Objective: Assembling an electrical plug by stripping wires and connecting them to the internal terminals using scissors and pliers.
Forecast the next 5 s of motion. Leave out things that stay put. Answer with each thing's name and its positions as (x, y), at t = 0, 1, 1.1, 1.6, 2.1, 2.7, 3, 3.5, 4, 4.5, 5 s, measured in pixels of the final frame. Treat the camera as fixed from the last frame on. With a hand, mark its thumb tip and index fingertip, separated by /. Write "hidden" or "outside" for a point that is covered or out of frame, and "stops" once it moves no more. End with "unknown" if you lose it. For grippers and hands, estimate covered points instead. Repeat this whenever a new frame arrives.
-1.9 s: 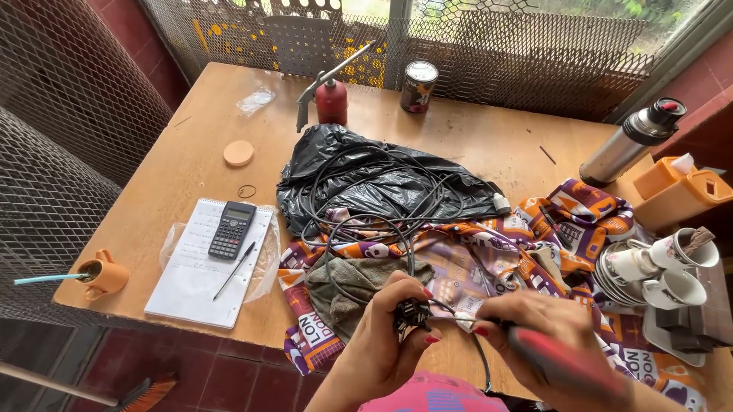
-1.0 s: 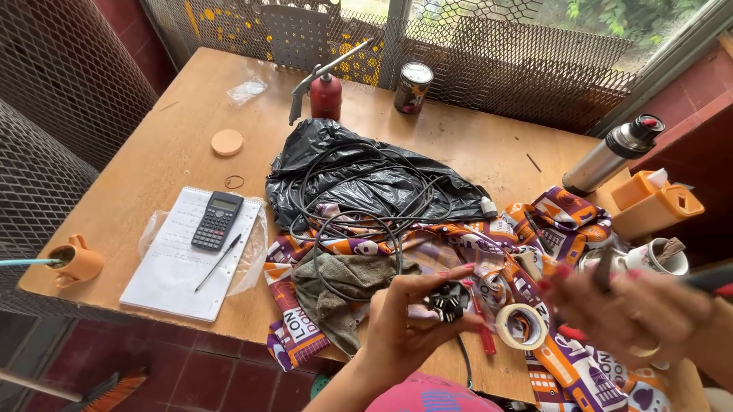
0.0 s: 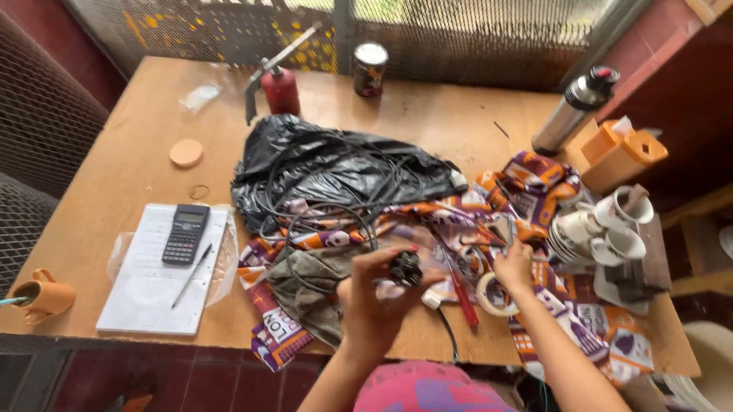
black electrical plug body: (404, 269) (373, 271) (375, 271) (367, 283) (354, 286) (372, 275) (365, 273) (380, 277) stops
black cable with white connector: (433, 300) (433, 300) (433, 300) (422, 289) (414, 290) (414, 285) (410, 289) (395, 296) (399, 304) (401, 304) (401, 296)
left hand: (439, 282)/(395, 254) (403, 282)/(359, 262) (408, 284)/(363, 264) (400, 291)/(360, 272) (387, 294)/(342, 269) (400, 287)/(372, 258) (385, 274)/(356, 257) (381, 291)/(371, 267) (388, 291)/(374, 270) (397, 288)/(372, 270) (394, 281)/(365, 268)
right hand: (502, 254)/(513, 240) (464, 355)/(464, 355) (459, 359)/(464, 359) (458, 245)/(443, 241) (432, 282)/(414, 278) (425, 269)/(406, 265) (416, 290)/(403, 268) (407, 307)/(396, 283) (411, 310)/(402, 288) (419, 313)/(412, 287) (413, 297)/(411, 285)

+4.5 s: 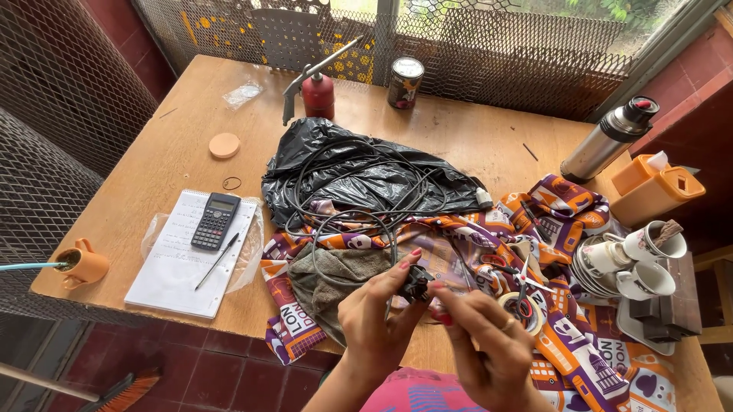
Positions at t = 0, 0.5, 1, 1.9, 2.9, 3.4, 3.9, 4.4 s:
black electrical plug body: (416, 283) (412, 282) (419, 281) (417, 277) (419, 276) (427, 282) (426, 291) (430, 291)
black cable with white connector: (433, 304) (435, 296) (434, 290) (433, 282) (449, 262) (444, 267) (443, 263) (447, 278)
left hand: (427, 290)/(406, 270) (425, 283)/(400, 266) (405, 289)/(411, 269) (401, 283)/(408, 263) (404, 285)/(409, 265) (414, 288)/(417, 271) (415, 297)/(414, 279) (418, 298)/(421, 282)
right hand: (448, 317)/(444, 290) (443, 300)/(444, 288) (444, 295)/(442, 283) (438, 292)/(434, 278) (437, 291)/(458, 280) (443, 299)/(468, 286) (451, 301)/(456, 293) (449, 300)/(443, 293)

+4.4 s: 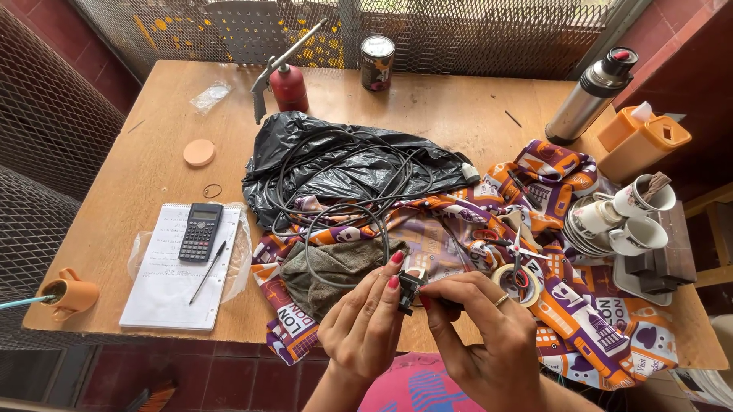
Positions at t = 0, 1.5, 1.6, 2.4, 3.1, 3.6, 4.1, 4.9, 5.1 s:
red and black scissors: (515, 253) (515, 253) (515, 253) (515, 253) (515, 253) (515, 253) (521, 238) (584, 268) (564, 279)
black electrical plug body: (407, 292) (419, 285) (419, 281) (425, 274) (430, 276) (425, 258) (444, 261) (436, 276) (433, 281)
black cable with white connector: (419, 279) (432, 290) (432, 287) (456, 296) (448, 302) (431, 300) (451, 289) (421, 313) (415, 314)
left hand: (395, 300)/(396, 284) (407, 288)/(411, 276) (410, 289)/(413, 274) (422, 286)/(419, 242) (438, 286)/(432, 254) (428, 268)/(424, 241) (446, 266)/(441, 224) (434, 281)/(450, 229) (432, 286)/(454, 236)
right hand: (428, 298)/(422, 291) (436, 287)/(434, 286) (437, 286)/(434, 286) (443, 296)/(475, 297) (451, 296)/(482, 290) (439, 288)/(453, 266) (507, 252)/(528, 228) (564, 272)/(554, 245) (567, 294)/(536, 272)

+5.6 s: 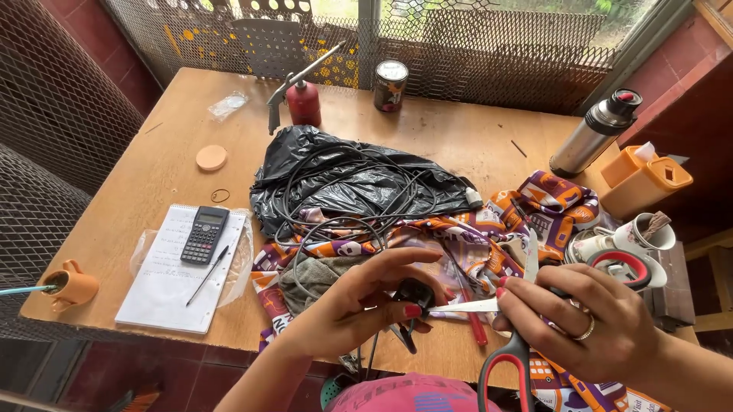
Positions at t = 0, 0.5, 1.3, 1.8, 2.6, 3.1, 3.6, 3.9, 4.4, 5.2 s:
red and black scissors: (530, 307) (527, 309) (506, 281) (513, 288) (564, 297) (574, 327) (577, 345) (560, 328) (529, 297) (534, 286)
black electrical plug body: (413, 298) (409, 299) (409, 273) (429, 281) (426, 279) (432, 298) (438, 295) (433, 289) (446, 292) (453, 250)
black cable with white connector: (395, 331) (389, 332) (396, 303) (420, 306) (407, 317) (416, 336) (434, 335) (428, 325) (381, 372) (423, 263)
left hand: (413, 302)/(439, 255) (408, 303)/(436, 258) (407, 281)/(430, 239) (425, 286)/(447, 259) (423, 286)/(445, 243) (427, 306)/(458, 262) (436, 302)/(462, 267) (434, 296)/(457, 264) (443, 298)/(470, 274) (465, 262)/(469, 223)
right hand: (497, 320)/(505, 300) (499, 312)/(498, 299) (492, 288)/(516, 281) (489, 279)/(494, 296) (542, 306)/(532, 286) (550, 347)/(528, 317) (544, 342)/(534, 320) (549, 360)/(534, 307) (509, 297)/(484, 279) (476, 294)/(484, 251)

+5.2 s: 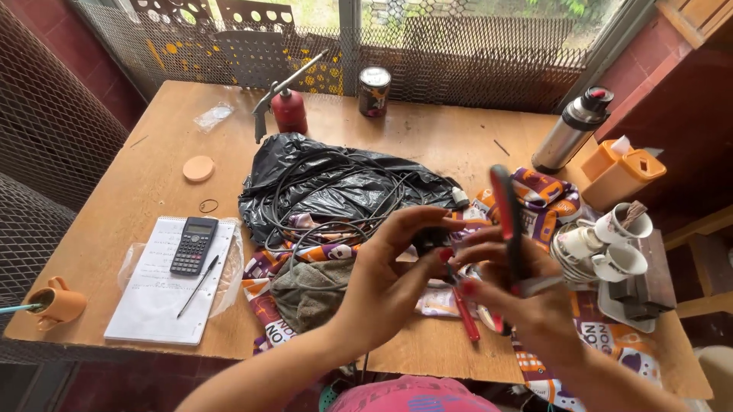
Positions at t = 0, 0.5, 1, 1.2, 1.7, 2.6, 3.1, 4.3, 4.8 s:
red and black scissors: (513, 275) (491, 276) (487, 279) (494, 277) (497, 300) (532, 300) (526, 329) (509, 310) (514, 295)
black electrical plug body: (433, 243) (430, 250) (429, 247) (431, 249) (432, 264) (388, 284) (402, 320) (409, 281) (406, 278)
black cable with white connector: (405, 256) (416, 293) (412, 288) (388, 279) (396, 298) (382, 334) (378, 359) (330, 307) (323, 291)
left hand: (445, 254)/(447, 216) (424, 247)/(425, 205) (429, 247)/(433, 203) (429, 261)/(440, 215) (447, 282)/(442, 240) (383, 293)/(407, 268) (403, 327)/(426, 311) (410, 291)/(427, 271) (412, 291)/(419, 265)
right hand: (458, 285)/(464, 243) (449, 273)/(455, 267) (450, 275)/(449, 267) (454, 266)/(451, 269) (450, 286)/(453, 290) (511, 304)/(504, 289) (515, 397)/(501, 326) (510, 308)/(503, 291) (498, 298)/(509, 304)

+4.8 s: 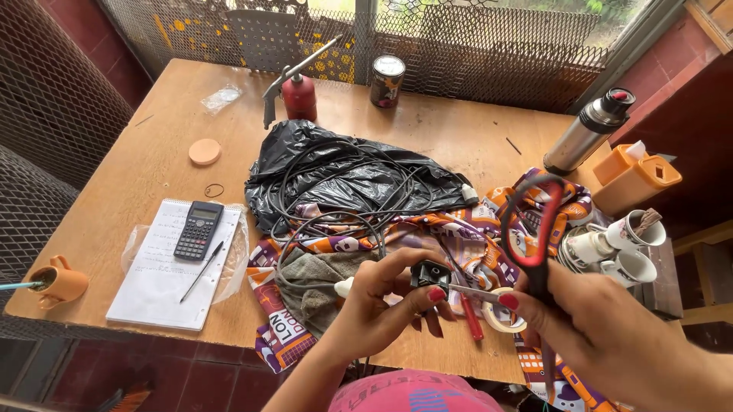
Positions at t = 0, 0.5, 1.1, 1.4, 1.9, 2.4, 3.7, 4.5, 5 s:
red and black scissors: (536, 300) (531, 313) (511, 268) (464, 298) (444, 312) (435, 325) (536, 310) (570, 323) (548, 273)
black electrical plug body: (431, 278) (439, 289) (423, 242) (402, 248) (382, 264) (363, 283) (463, 281) (435, 277) (435, 306)
black cable with white connector: (345, 287) (332, 277) (345, 296) (330, 313) (332, 324) (344, 318) (469, 314) (430, 316) (371, 313)
left hand: (437, 292)/(444, 265) (445, 304)/(453, 273) (438, 251)/(430, 218) (405, 258)/(395, 218) (364, 277)/(385, 238) (370, 302)/(375, 268) (460, 284)/(470, 271) (426, 258)/(449, 279) (429, 272)/(450, 312)
right hand: (520, 302)/(530, 308) (497, 299)/(515, 321) (461, 273)/(466, 263) (414, 288)/(423, 275) (401, 297)/(405, 290) (384, 311)/(388, 316) (471, 306)/(473, 303) (525, 311)/(508, 308) (533, 290)/(534, 264)

